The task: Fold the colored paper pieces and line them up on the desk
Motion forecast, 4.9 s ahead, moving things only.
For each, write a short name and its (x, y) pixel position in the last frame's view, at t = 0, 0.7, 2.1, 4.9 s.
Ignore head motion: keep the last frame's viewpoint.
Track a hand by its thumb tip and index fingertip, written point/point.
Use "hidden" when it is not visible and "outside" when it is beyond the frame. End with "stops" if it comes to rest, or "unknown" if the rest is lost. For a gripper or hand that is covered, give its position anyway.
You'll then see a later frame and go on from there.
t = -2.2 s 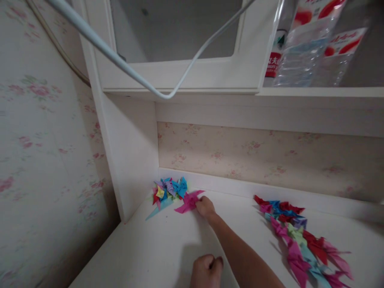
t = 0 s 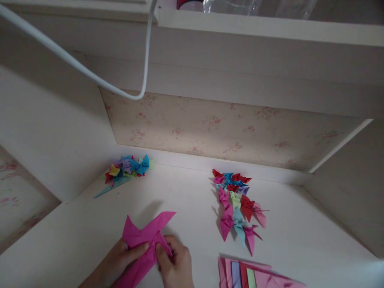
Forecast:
magenta paper pinwheel: (146, 246) (140, 263) outside outside
left hand: (149, 243)/(156, 239) (152, 251)/(159, 240) (155, 263)/(162, 257) (101, 215)/(104, 216)
right hand: (158, 243)/(155, 251) (162, 247)/(159, 245) outside outside

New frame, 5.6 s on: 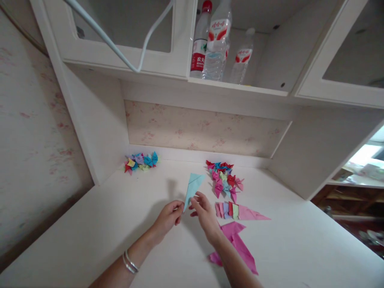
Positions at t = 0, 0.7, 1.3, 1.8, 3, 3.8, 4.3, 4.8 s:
light blue paper airplane: (193, 187) (183, 203) (185, 204) (188, 201) (187, 198) (264, 214) (260, 216) (260, 217)
left hand: (187, 206)/(185, 214) (177, 198)/(178, 194) (172, 193)/(174, 193) (177, 197)/(178, 201) (177, 201)/(178, 204) (251, 207)/(251, 207) (247, 209)/(244, 206) (225, 193)/(219, 201)
right hand: (192, 200)/(192, 196) (192, 206)/(188, 198) (189, 202)/(189, 210) (192, 200)/(192, 208) (193, 199)/(190, 204) (197, 201)/(189, 207) (195, 200)/(188, 208) (191, 205)/(190, 215)

